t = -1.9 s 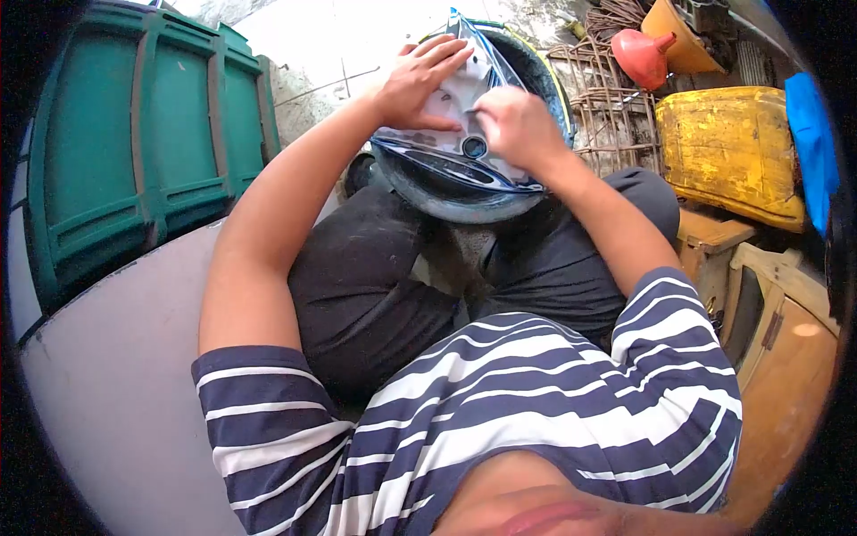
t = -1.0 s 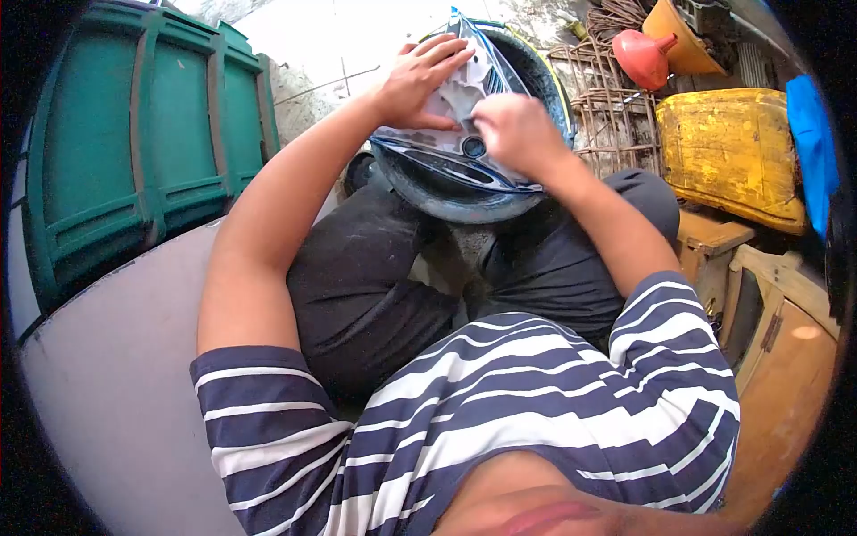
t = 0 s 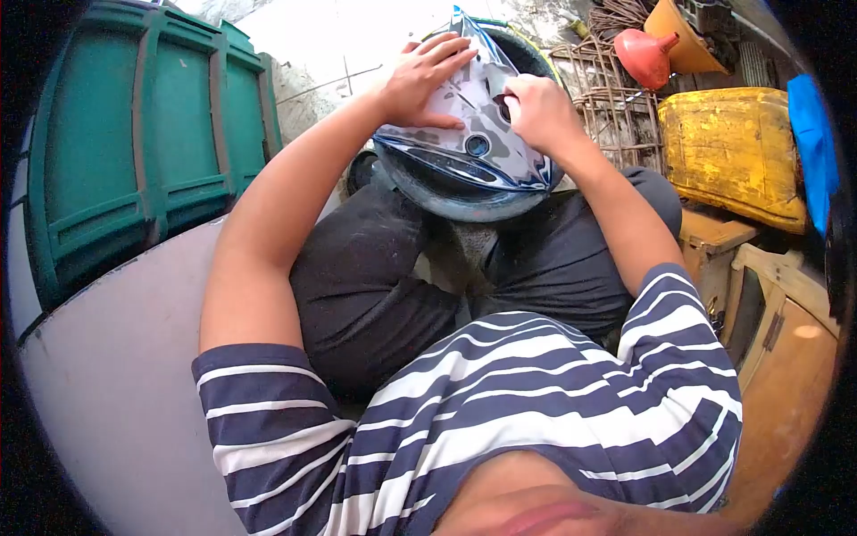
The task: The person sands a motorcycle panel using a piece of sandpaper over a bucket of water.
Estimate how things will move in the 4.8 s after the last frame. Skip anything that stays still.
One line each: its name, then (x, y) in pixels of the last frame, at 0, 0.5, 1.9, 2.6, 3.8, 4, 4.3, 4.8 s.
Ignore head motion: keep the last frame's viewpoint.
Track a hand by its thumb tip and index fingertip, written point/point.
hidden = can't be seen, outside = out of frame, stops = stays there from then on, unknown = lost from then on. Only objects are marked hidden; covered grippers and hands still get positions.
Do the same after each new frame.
small grey piece of sandpaper: (499, 84) (468, 109) (493, 88) (497, 80) (476, 95) (490, 86) (478, 95) (482, 86)
right hand: (505, 99)/(507, 100) (485, 116)/(486, 116) (500, 96)/(502, 96) (504, 98)/(508, 98) (492, 114)/(489, 110) (503, 98)/(500, 96) (495, 107)/(492, 104) (496, 106)/(492, 101)

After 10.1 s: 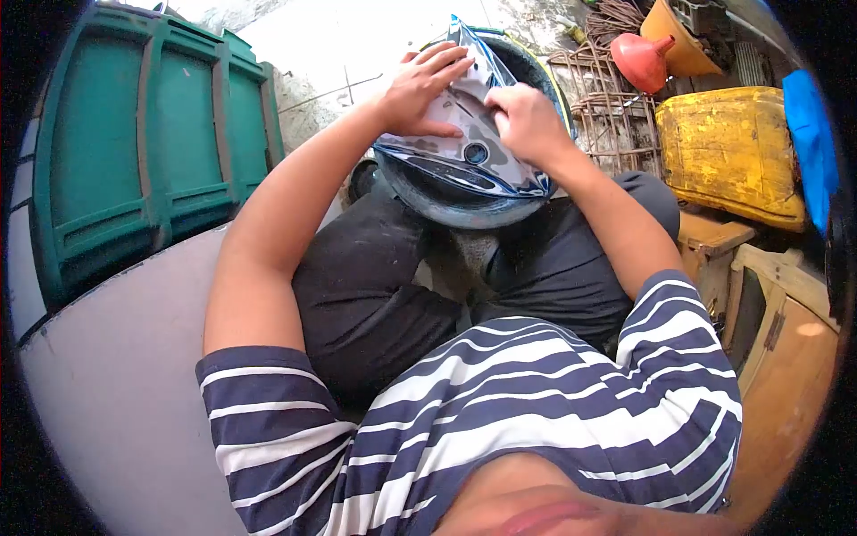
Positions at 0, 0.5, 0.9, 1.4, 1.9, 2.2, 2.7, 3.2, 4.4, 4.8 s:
small grey piece of sandpaper: (474, 98) (466, 98) (464, 99) (484, 91) (467, 102) (476, 93) (481, 88) (466, 99) (494, 85) (470, 105)
right hand: (500, 111)/(490, 103) (491, 117)/(484, 115) (494, 118)/(483, 112) (506, 107)/(496, 101) (496, 113)/(487, 111) (497, 110)/(492, 108) (502, 106)/(493, 102) (489, 119)/(480, 114) (525, 95)/(515, 90) (500, 115)/(492, 110)

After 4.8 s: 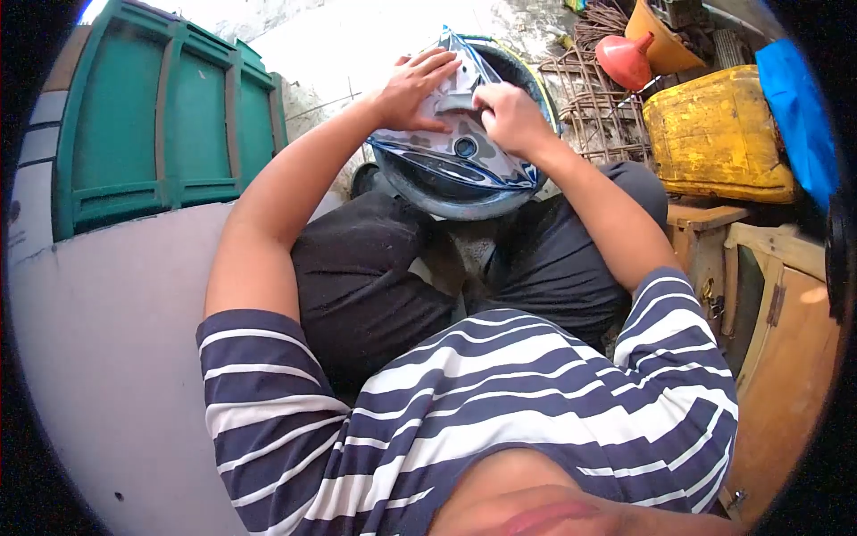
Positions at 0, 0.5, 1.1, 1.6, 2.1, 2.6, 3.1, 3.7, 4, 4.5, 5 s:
small grey piece of sandpaper: (458, 102) (469, 110) (477, 122) (464, 116) (453, 130) (454, 113) (471, 100) stops
left hand: (447, 127)/(461, 60) (433, 134)/(465, 60) (432, 137)/(456, 65) (433, 140)/(459, 65) (430, 130)/(459, 66) (433, 134)/(458, 67) stops
right hand: (486, 110)/(479, 106) (485, 118)/(483, 107) (498, 128)/(498, 119) (484, 128)/(481, 116) (481, 132)/(470, 124) (480, 128)/(476, 118) (492, 123)/(485, 110) (476, 126)/(473, 116) (475, 127)/(473, 117) (475, 122)/(475, 111) (479, 119)/(484, 113)

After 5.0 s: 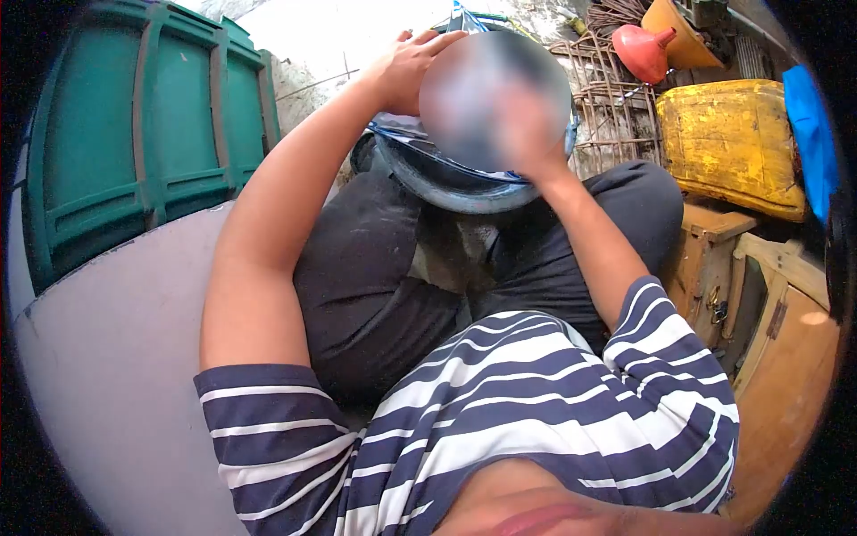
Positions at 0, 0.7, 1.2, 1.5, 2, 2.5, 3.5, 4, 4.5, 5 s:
small grey piece of sandpaper: (488, 89) (487, 91) (488, 82) (491, 89) (489, 79) (464, 98) (470, 90) (464, 92) (480, 89) (471, 91)
right hand: (496, 107)/(502, 101) (507, 106)/(513, 103) (498, 103)/(504, 96) (505, 100)/(507, 87) (505, 104)/(502, 95) (497, 115)/(484, 103) (494, 109)/(486, 100) (495, 111)/(482, 99) (509, 103)/(499, 94) (502, 103)/(491, 93)

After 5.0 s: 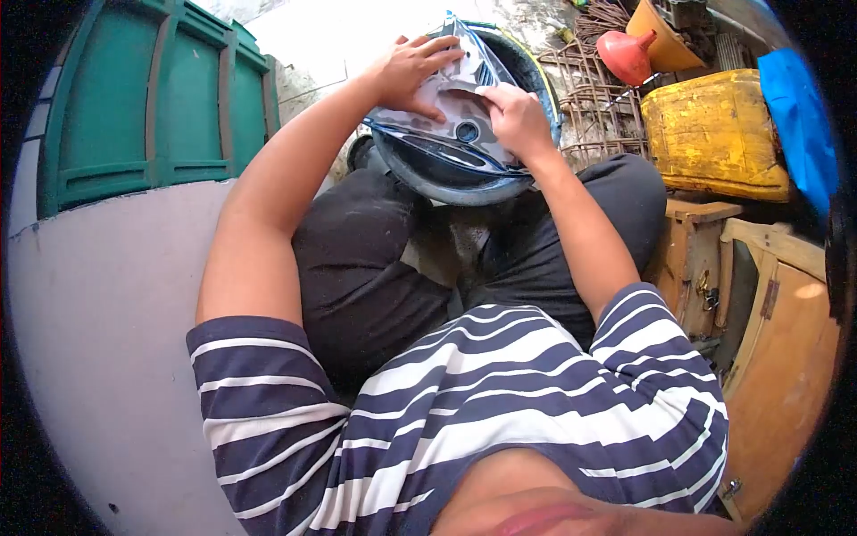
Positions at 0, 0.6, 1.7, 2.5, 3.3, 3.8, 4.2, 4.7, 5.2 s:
left hand: (438, 118)/(464, 51) (434, 121)/(460, 54) (428, 124)/(453, 62) (426, 126)/(453, 64) (429, 128)/(461, 63) (423, 131)/(463, 64) stops

